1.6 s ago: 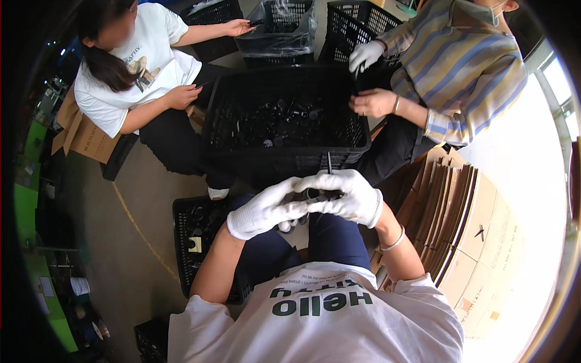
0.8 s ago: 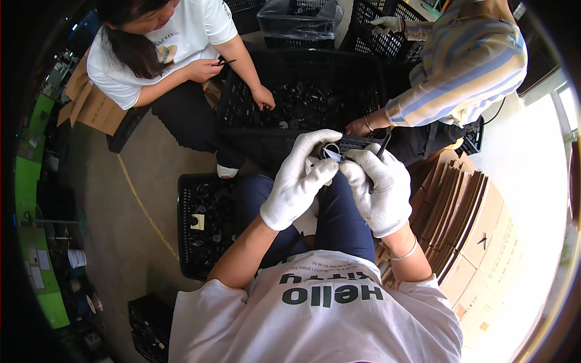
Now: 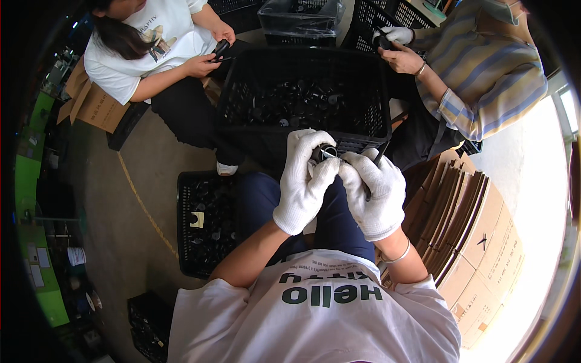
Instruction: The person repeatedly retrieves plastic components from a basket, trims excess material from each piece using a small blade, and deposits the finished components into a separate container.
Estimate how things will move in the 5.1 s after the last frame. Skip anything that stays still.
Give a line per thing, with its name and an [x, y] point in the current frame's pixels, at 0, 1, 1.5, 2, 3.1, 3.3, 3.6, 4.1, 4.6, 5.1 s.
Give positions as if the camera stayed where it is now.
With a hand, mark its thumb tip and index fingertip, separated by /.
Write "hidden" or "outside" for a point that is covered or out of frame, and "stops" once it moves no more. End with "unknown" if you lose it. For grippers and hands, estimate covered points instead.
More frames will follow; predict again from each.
black plastic caster housing: [324, 153] [330, 166] [345, 138] [334, 148] [311, 128] [312, 125] [314, 131] [316, 136] [322, 135] [321, 139]
small dark trimming blade: [379, 156] [356, 151] [389, 130] [374, 135] [354, 139] [353, 137] [383, 139] [373, 138] [374, 129] [361, 136]
left hand: [336, 161]/[330, 140] [310, 144]/[326, 157] [315, 140]/[322, 115] [324, 150]/[328, 124] [323, 140]/[311, 111] [319, 136]/[309, 107] [324, 143]/[313, 110] [326, 146]/[317, 114] [329, 141]/[323, 112] [321, 143]/[325, 117]
right hand: [340, 170]/[347, 160] [319, 176]/[328, 151] [369, 127]/[357, 118] [355, 136]/[343, 135] [351, 152]/[344, 156] [349, 152]/[342, 157] [350, 152]/[353, 149] [345, 151]/[353, 148] [348, 146]/[358, 142] [338, 145]/[344, 147]

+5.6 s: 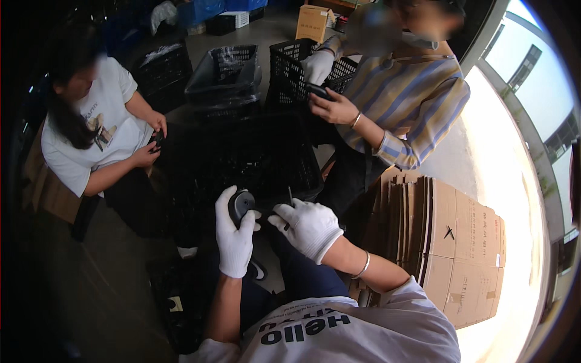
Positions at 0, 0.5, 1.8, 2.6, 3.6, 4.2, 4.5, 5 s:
black plastic caster housing: [241, 205] [242, 204] [246, 202] [248, 203] [237, 198] [251, 212] [247, 216] [264, 202]
small dark trimming blade: [291, 198] [289, 186] [273, 187] [278, 182] [274, 197] [285, 173] [291, 187] [314, 183]
left hand: [251, 214]/[235, 188] [251, 212]/[235, 185] [259, 206]/[248, 187] [255, 206]/[245, 184] [246, 206]/[228, 180] [246, 208]/[254, 190] [255, 213]/[260, 203] [239, 187]/[262, 192]
right hand: [275, 219]/[283, 211] [272, 210]/[281, 203] [280, 205]/[283, 200] [285, 205]/[285, 200] [281, 202]/[278, 212] [270, 212]/[260, 198] [271, 216]/[266, 205] [291, 195]/[292, 192]

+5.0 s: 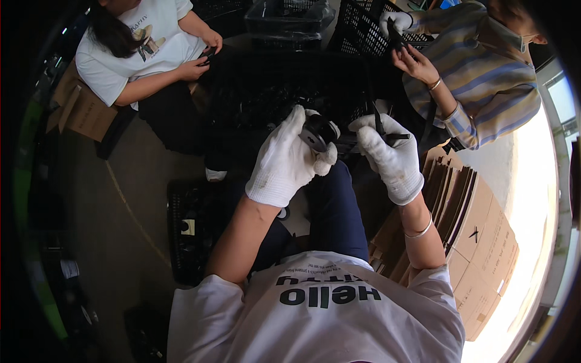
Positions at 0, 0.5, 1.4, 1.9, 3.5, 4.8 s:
black plastic caster housing: [319, 132] [316, 140] [281, 147] [295, 123] [290, 78] hidden
small dark trimming blade: [379, 124] [361, 144] [336, 123] [356, 112] [316, 196] [295, 194]
left hand: [295, 107]/[318, 120] [290, 119]/[311, 128] [275, 140]/[285, 138] [265, 122]/[281, 113] [284, 76]/[284, 76] [275, 152]/[280, 145]
right hand: [352, 129]/[351, 128] [336, 153]/[346, 135] [303, 142]/[305, 142] [343, 128]/[340, 126] [307, 202]/[305, 206] [296, 196]/[295, 207]

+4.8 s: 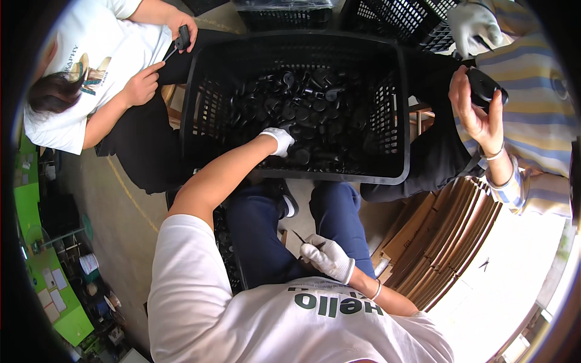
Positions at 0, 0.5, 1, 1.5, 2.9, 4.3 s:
small dark trimming blade: [302, 240] [308, 236] [343, 225] [350, 253] [354, 242] [340, 233]
black plastic caster housing: hidden [279, 103] [292, 215] [292, 257] [299, 255] [348, 76]
left hand: [282, 156]/[288, 144] [281, 109]/[283, 98] [291, 234]/[280, 185] [302, 281]/[279, 238] [311, 279]/[291, 233] [351, 74]/[351, 62]
right hand: [303, 247]/[302, 252] [302, 247]/[303, 248] [312, 242]/[314, 213] [321, 270]/[314, 243] [339, 255]/[316, 237] [322, 239]/[317, 235]

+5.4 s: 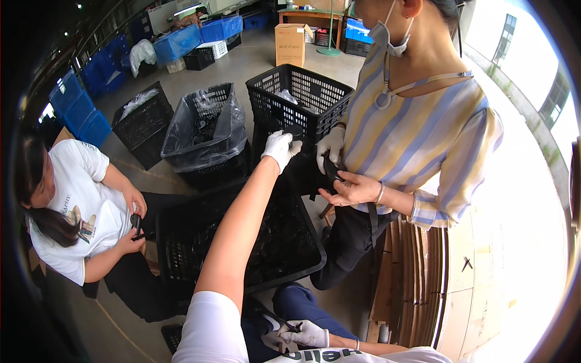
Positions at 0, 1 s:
small dark trimming blade: [287, 325] [308, 319]
left hand: [289, 136]/[291, 131] [307, 118]/[303, 123]
right hand: [280, 335]/[278, 335] [297, 326]/[294, 328]

